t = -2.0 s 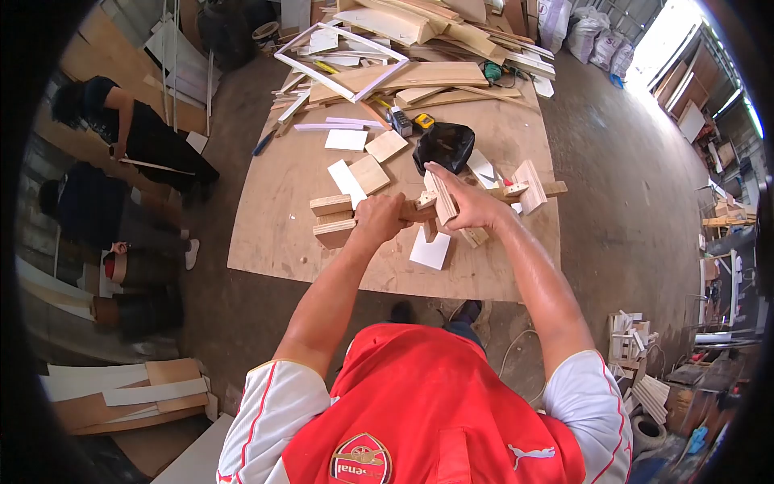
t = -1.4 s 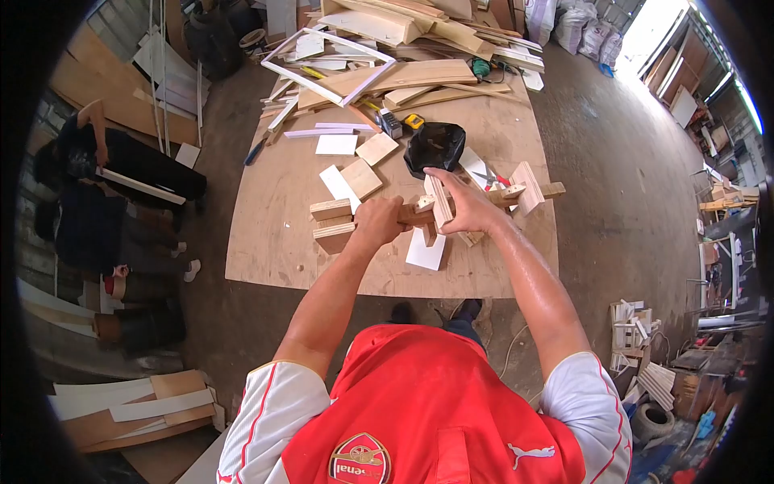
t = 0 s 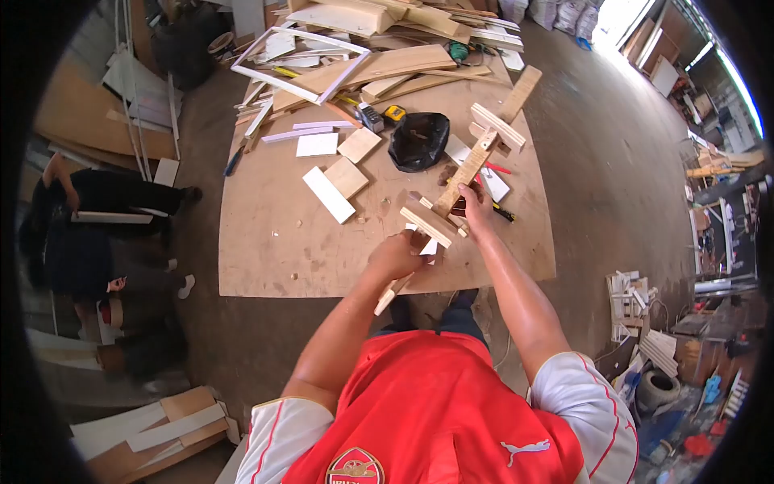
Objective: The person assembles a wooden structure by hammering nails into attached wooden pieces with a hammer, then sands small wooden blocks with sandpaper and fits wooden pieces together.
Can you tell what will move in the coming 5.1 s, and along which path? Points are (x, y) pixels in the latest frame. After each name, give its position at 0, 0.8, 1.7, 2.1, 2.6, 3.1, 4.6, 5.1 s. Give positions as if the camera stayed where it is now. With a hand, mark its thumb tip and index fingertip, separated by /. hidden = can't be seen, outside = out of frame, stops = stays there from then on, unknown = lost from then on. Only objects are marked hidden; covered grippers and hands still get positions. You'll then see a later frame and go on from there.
wooden post with attached shelves: (460, 184) (568, 274) (560, 274) (558, 271) (558, 274) (555, 275) (645, 221) (490, 116)
left hand: (431, 259)/(415, 239) (541, 325)/(533, 312) (544, 323)/(534, 309) (550, 316)/(538, 305) (551, 310)/(538, 307) (547, 312)/(535, 308) (586, 278)/(595, 244) (414, 170)/(416, 146)
right hand: (461, 185)/(458, 183) (571, 277)/(560, 273) (565, 277)/(559, 273) (563, 272)/(556, 269) (565, 270)/(557, 269) (582, 303)/(577, 298) (645, 233)/(657, 211) (482, 131)/(491, 109)

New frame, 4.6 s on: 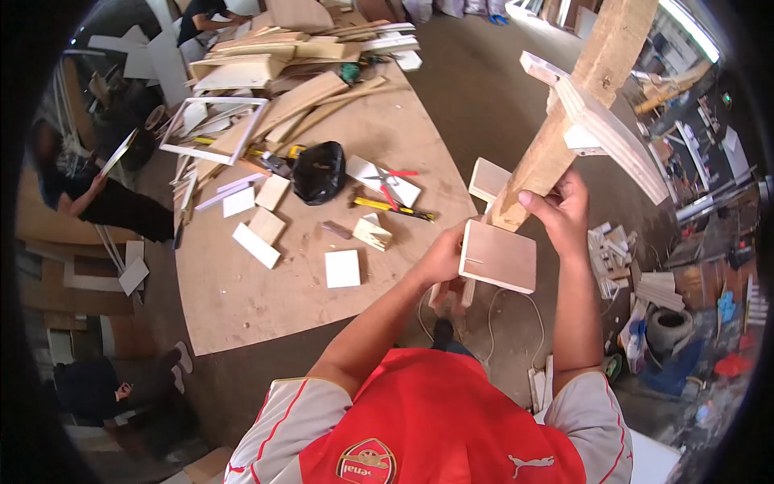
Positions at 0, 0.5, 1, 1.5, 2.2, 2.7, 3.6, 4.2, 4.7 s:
wooden post with attached shelves: (532, 175) (282, 139) (217, 164) (219, 176) (236, 174) (230, 177) (222, 177) (224, 178) (240, 169)
left hand: (485, 261)/(489, 221) (275, 212)/(282, 187) (234, 223)/(248, 209) (234, 208)/(248, 207) (252, 191)/(268, 195) unknown
right hand: (522, 191)/(536, 159) (282, 166)/(292, 140) (244, 183)/(238, 164) (248, 202)/(244, 181) (266, 202)/(264, 182) (285, 182)/(285, 190) (284, 184)/(277, 191) (285, 182)/(277, 188) (287, 180)/(285, 183)

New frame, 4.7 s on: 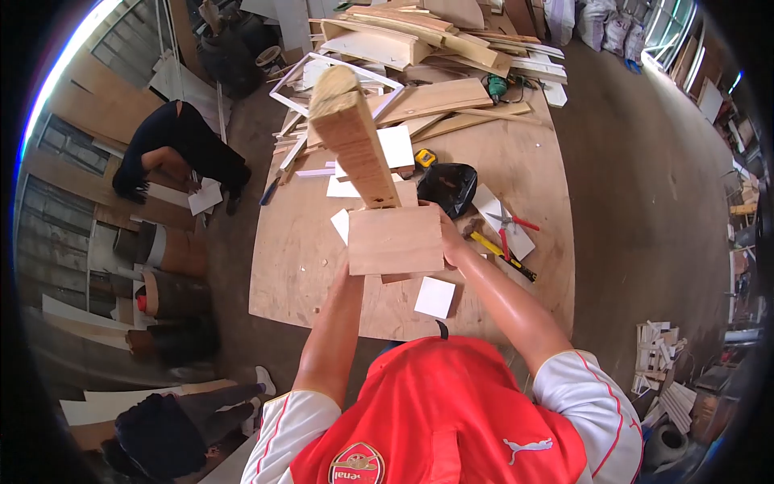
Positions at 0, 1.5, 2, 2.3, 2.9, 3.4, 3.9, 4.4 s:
small blue box of nails: (400, 161) (400, 161) (400, 161) (400, 161) (400, 161) (400, 161) (394, 152) (411, 138)
right hand: (421, 207)/(414, 203) (502, 291)/(501, 287) (511, 273)/(515, 264) (531, 254)/(531, 247) (472, 188)/(480, 164) (458, 156)/(461, 166) (391, 157)/(398, 143) (416, 143)/(422, 132)

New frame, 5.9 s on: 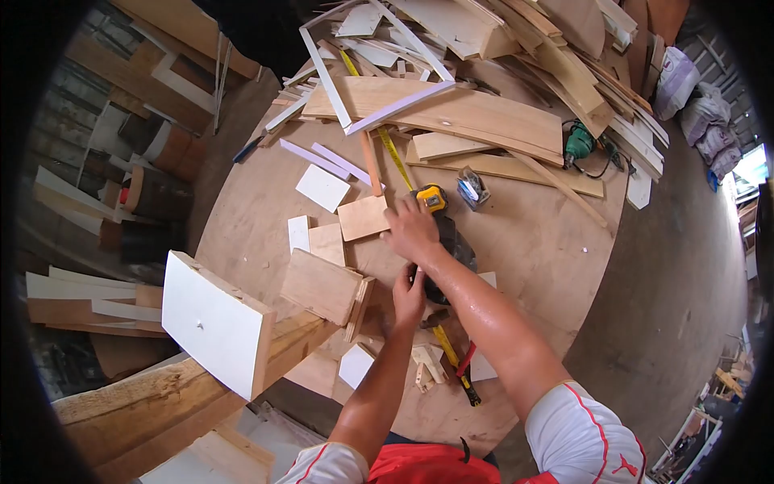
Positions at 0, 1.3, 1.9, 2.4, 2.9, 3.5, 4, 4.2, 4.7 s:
black plastic bag: (445, 252) (433, 283) stops
small white-faced wooden wedge: (431, 350) (431, 350) (432, 369) (432, 387) (374, 412) (359, 407) (371, 382) (362, 376) (345, 385)
folded brown sandpaper: (386, 332) (386, 332) (386, 332) (386, 332) (386, 332) (386, 332) (386, 332) (386, 332) (371, 373)
rough pale wooden block: (428, 365) (418, 391) (422, 397) (422, 397) (422, 397) (422, 397) (418, 384) (421, 386) (428, 391)
left hand: (420, 268)/(419, 262) (390, 367)/(390, 362) (372, 381)/(343, 368) (347, 379)/(332, 368) (339, 435)/(351, 426) (347, 429)/(352, 424) (364, 396)/(371, 392) (347, 385)/(355, 379) (327, 394)/(343, 387)
right hand: (385, 238)/(388, 214) (426, 385)/(431, 370) (438, 372)/(444, 358) (425, 405)/(437, 394) (366, 436)/(366, 425) (357, 442)/(369, 436) (386, 411)/(396, 395) (382, 378)/(385, 358) (370, 393)/(373, 381)

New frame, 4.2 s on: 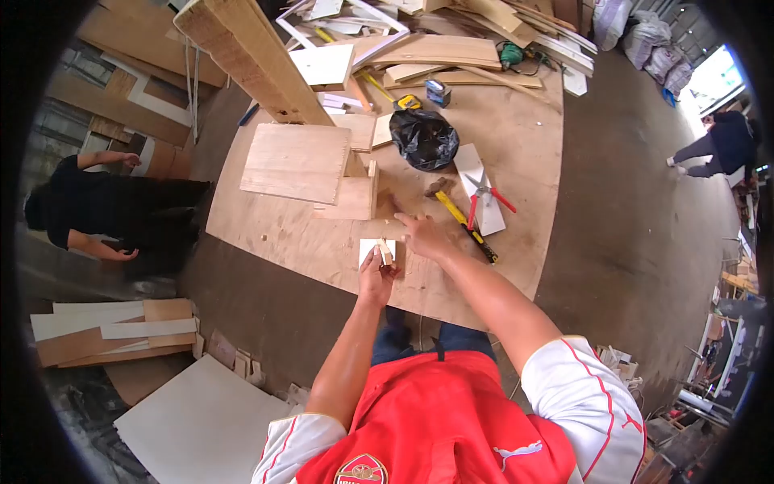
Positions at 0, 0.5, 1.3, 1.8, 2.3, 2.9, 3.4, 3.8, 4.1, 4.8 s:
small white-faced wooden wedge: (386, 253) (369, 259) (411, 340) hidden hidden (206, 294) (180, 265) (192, 226) (201, 203) (174, 205)
folded brown sandpaper: (394, 207) (394, 228) (414, 357) (346, 408) (263, 365) (197, 290) (179, 268) (179, 235) (183, 212) (165, 208)
left hand: (375, 249)/(381, 244) (360, 252)/(373, 242) (403, 331)/(423, 330) (348, 379)/(366, 379) (259, 350)/(285, 348) (193, 286)/(207, 288) (165, 257)/(184, 254) (171, 213)/(195, 220) (172, 191)/(207, 196) (153, 186)/(184, 204)
right hand: (404, 237)/(402, 217) (398, 238)/(399, 227) (410, 378)/(417, 366) (345, 430)/(349, 422) (262, 390)/(261, 379) (193, 312)/(191, 299) (171, 280)/(169, 268) (176, 253)/(173, 241) (179, 226)/(177, 212) (157, 222)/(158, 212)

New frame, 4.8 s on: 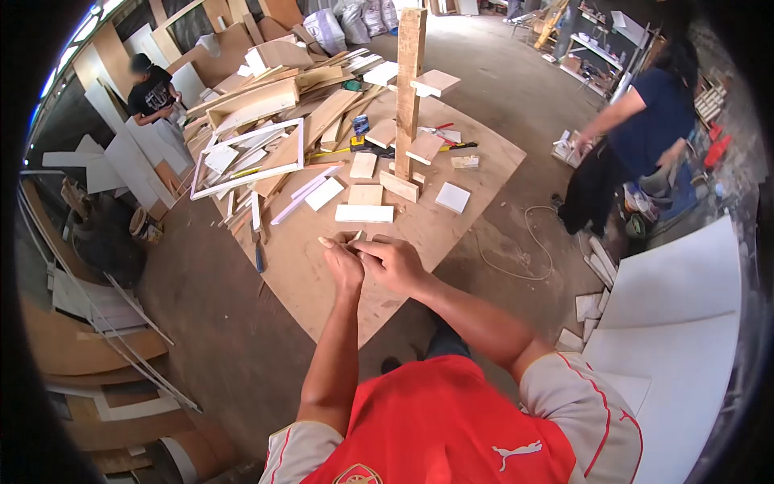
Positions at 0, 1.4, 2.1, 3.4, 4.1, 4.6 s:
small white-faced wooden wedge: (357, 238) (369, 265) (359, 269) (358, 267) (364, 270) (369, 273)
folded brown sandpaper: (352, 247) (363, 269) (379, 251) (356, 263) (365, 261) (375, 262)
left hand: (323, 236)/(358, 240) (337, 258)/(370, 258) (313, 259)/(365, 260) (333, 253)/(364, 254) (336, 261)/(366, 263) (345, 265)/(370, 267)
right hand: (364, 256)/(356, 245) (379, 275)/(373, 261) (386, 259)/(381, 242) (368, 271)/(361, 253) (368, 278)/(362, 261) (374, 271)/(372, 267)

